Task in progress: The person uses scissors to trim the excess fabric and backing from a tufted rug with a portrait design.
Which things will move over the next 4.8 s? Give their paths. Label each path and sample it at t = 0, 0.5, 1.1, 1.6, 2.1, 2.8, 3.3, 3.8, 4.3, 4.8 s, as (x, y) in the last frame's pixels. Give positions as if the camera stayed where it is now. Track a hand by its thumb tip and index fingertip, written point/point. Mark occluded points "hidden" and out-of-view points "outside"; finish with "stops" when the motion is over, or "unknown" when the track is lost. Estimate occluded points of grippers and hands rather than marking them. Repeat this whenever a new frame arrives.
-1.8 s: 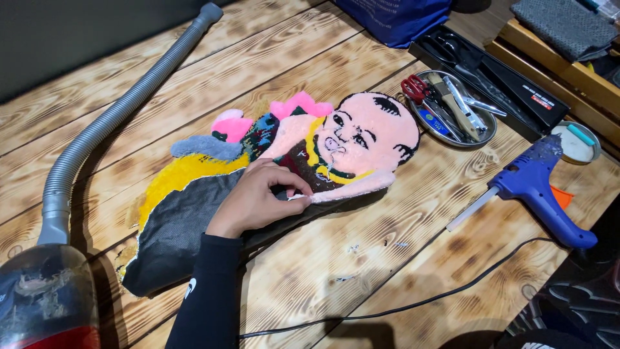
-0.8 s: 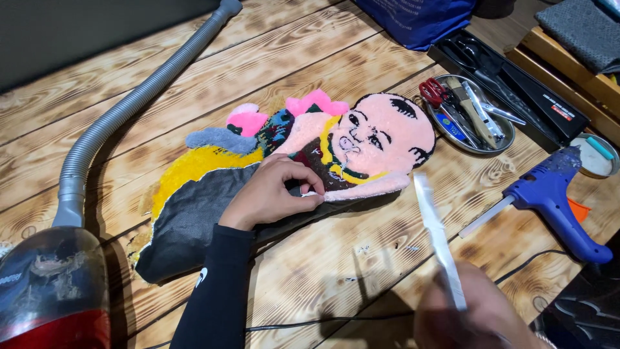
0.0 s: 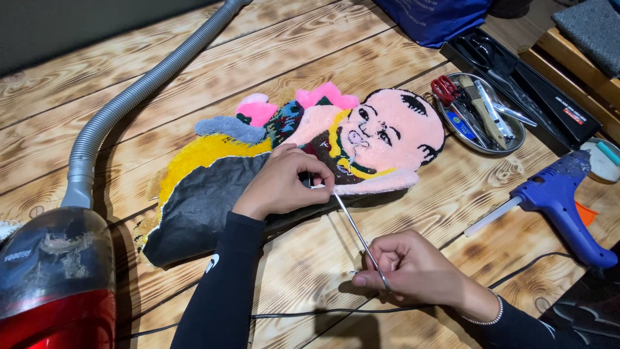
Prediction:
long silver scissors: (363, 242) (356, 246) (364, 241) (360, 232) (367, 223) (373, 204) (374, 199) (375, 200) (375, 202) (376, 207)
left hand: (326, 193)/(325, 189) (326, 189)/(322, 186) (326, 192)/(324, 189) (327, 180)/(324, 178) (326, 182)/(323, 181) (325, 180)/(322, 181) (325, 181)/(321, 178) (325, 181)/(321, 178) (313, 209)/(312, 179) (313, 214)/(304, 191)
right hand: (357, 279)/(382, 283) (346, 275)/(366, 283) (354, 270)/(376, 276) (353, 275)/(396, 262) (363, 262)/(394, 241) (382, 237)/(394, 215) (397, 220)/(400, 211) (389, 227)/(395, 214) (385, 225)/(396, 212) (393, 230)/(392, 213)

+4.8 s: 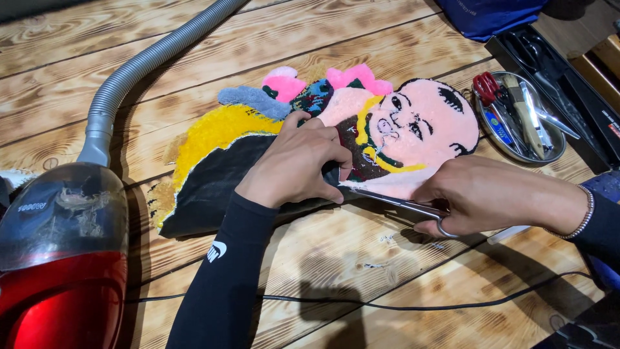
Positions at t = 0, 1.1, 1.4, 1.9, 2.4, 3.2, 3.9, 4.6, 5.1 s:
left hand: (340, 203)/(334, 179) (339, 202)/(337, 183) (339, 199)/(340, 182) (342, 195)/(338, 181) (343, 194)/(345, 182) stops
right hand: (423, 232)/(423, 214) (414, 230)/(423, 212) (410, 226)/(421, 208) (423, 217)/(430, 207) (428, 220)/(431, 208) (427, 215)/(430, 205) (433, 217)/(436, 206) (433, 218)/(426, 210) (420, 222)/(428, 206)

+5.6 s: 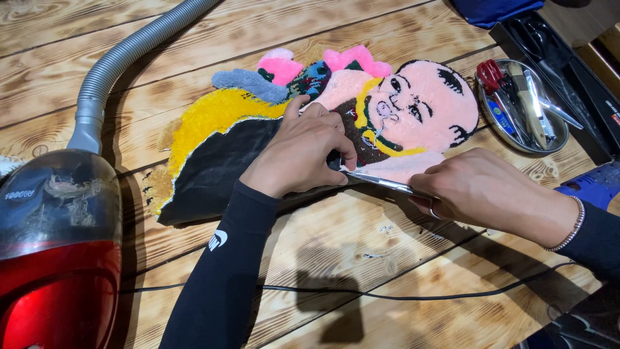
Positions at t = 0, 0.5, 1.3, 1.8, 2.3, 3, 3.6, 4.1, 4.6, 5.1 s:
tufted portrait rug: (335, 107) (336, 106) (335, 107) (335, 107) (333, 107) (333, 108) (334, 107) (337, 107) (320, 121) (304, 153)
long silver scissors: (397, 186) (400, 189) (395, 184) (394, 182) (393, 182) (394, 182) (398, 184) (393, 184) (393, 199) (383, 216)
left hand: (343, 184)/(346, 169) (343, 183)/(346, 169) (342, 184)/(345, 171) (336, 190)/(339, 169) (335, 191)/(337, 172) (336, 194)/(338, 174) (337, 192)/(337, 171) (339, 193)/(344, 164) (329, 191)/(338, 161) (370, 292)/(365, 281)
right hand: (419, 208)/(423, 193) (422, 211)/(420, 195) (423, 202)/(419, 188) (418, 197)/(416, 183) (414, 204)/(412, 185) (417, 201)/(410, 183) (419, 207)/(407, 187) (417, 200)/(418, 183) (421, 210)/(419, 197) (414, 218)/(411, 213)

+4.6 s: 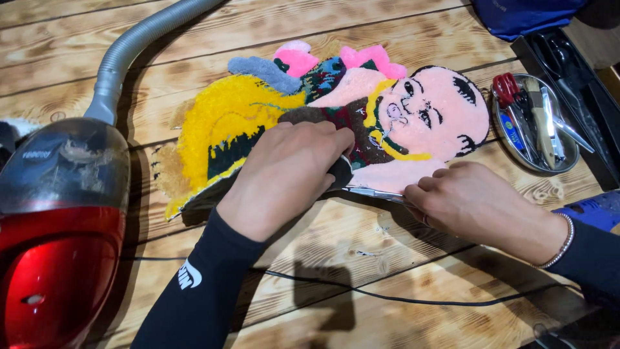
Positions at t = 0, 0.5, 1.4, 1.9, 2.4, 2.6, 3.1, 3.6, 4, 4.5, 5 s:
tufted portrait rug: (329, 112) (310, 143) (300, 139) (289, 129) (293, 128) (293, 128) (291, 131) (289, 132) (292, 132) stops
long silver scissors: (392, 197) (381, 213) (405, 219) (374, 199) (375, 199) (373, 202) (376, 208) (400, 194) (385, 197) (381, 199) (377, 199)
left hand: (329, 180)/(341, 151) (359, 283)/(356, 273) (323, 205)/(318, 201) (294, 198)/(286, 190) (296, 202)/(286, 187) (298, 201)/(287, 187) (299, 202)/(290, 186) (303, 201)/(290, 187) (304, 204)/(291, 187) (304, 204)/(297, 187) (301, 205)/(300, 189)
right hand: (418, 210)/(418, 198) (411, 218)/(409, 213) (419, 255)/(456, 222) (389, 228)/(417, 202) (388, 229)/(417, 209) (384, 236)/(416, 205) (384, 240)/(418, 209) (413, 224)/(433, 214) (394, 225)/(417, 217) (392, 229)/(412, 221) (386, 229)/(410, 223)

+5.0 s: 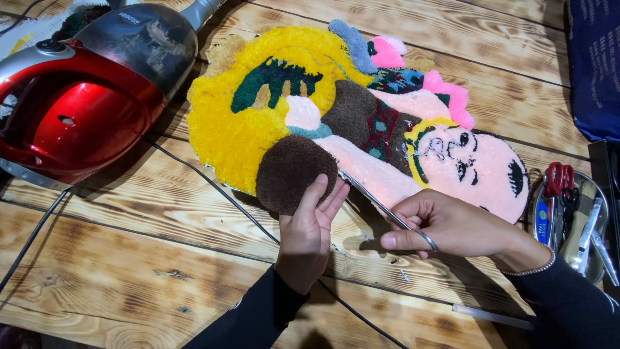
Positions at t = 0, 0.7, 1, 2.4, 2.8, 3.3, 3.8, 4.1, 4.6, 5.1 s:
left hand: (318, 183)/(325, 171) (313, 183)/(325, 171) (314, 182)/(323, 167) (313, 185)/(324, 172) (312, 184)/(325, 172) (310, 180)/(323, 166) (308, 170)/(322, 155) stops
right hand: (385, 244)/(411, 253) (386, 244)/(422, 247) (389, 245)/(412, 252) (386, 246)/(425, 246) (389, 246)/(417, 248) (394, 249)/(412, 255) (379, 242)/(399, 249) (375, 245)/(415, 245) (386, 227)/(397, 240) (380, 236)/(394, 244)

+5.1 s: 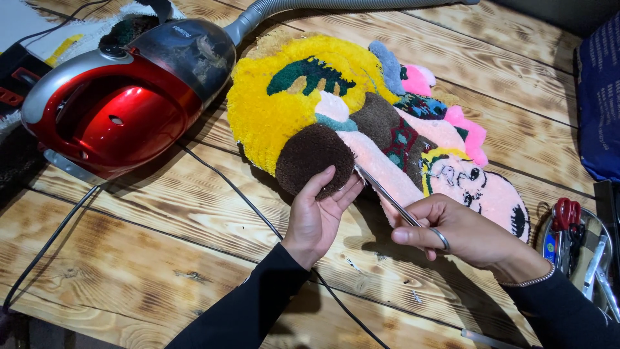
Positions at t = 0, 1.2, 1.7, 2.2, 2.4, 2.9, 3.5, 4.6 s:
right hand: (395, 239)/(407, 249) (403, 234)/(413, 246) (400, 248)/(438, 253) (390, 240)/(419, 250) (386, 238)/(420, 245) (385, 239)/(422, 245) (392, 238)/(419, 245) (389, 240)/(426, 244)

